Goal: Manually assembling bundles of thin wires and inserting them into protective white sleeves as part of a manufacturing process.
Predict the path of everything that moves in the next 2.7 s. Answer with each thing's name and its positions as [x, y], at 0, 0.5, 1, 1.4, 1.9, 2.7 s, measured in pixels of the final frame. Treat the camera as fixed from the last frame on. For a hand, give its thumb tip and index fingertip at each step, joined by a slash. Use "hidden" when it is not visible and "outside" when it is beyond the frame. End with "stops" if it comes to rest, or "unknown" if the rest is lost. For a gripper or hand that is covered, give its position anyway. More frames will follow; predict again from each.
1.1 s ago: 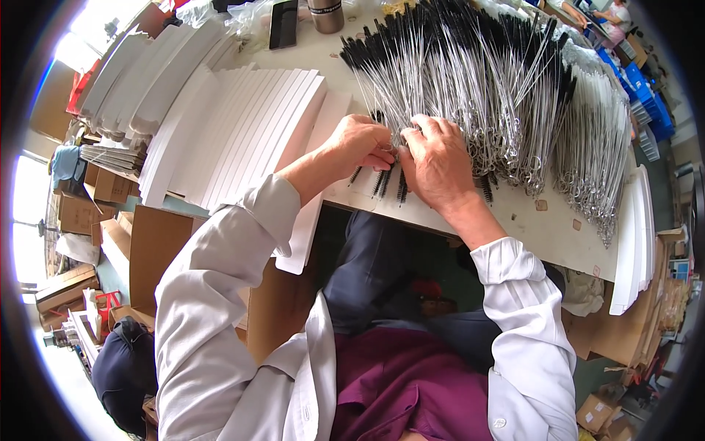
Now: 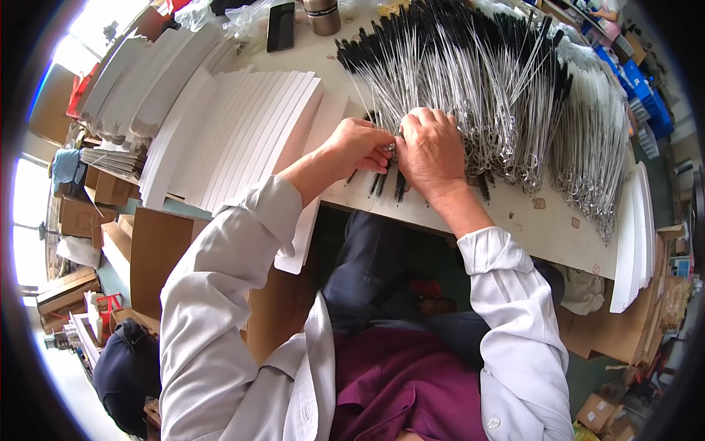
small bunch of black-tipped wire brushes: [371, 96] [371, 98] [367, 101] [349, 137] [240, 150] [410, 164]
left hand: [393, 137]/[390, 142] [394, 137]/[394, 147] [393, 144]/[396, 159] [349, 183]/[353, 209] [205, 245]/[223, 275] [389, 263]/[384, 278]
right hand: [403, 133]/[408, 129] [402, 130]/[409, 126] [401, 123]/[410, 120] [398, 117]/[409, 117] [395, 121]/[407, 117] [428, 174]/[394, 164]

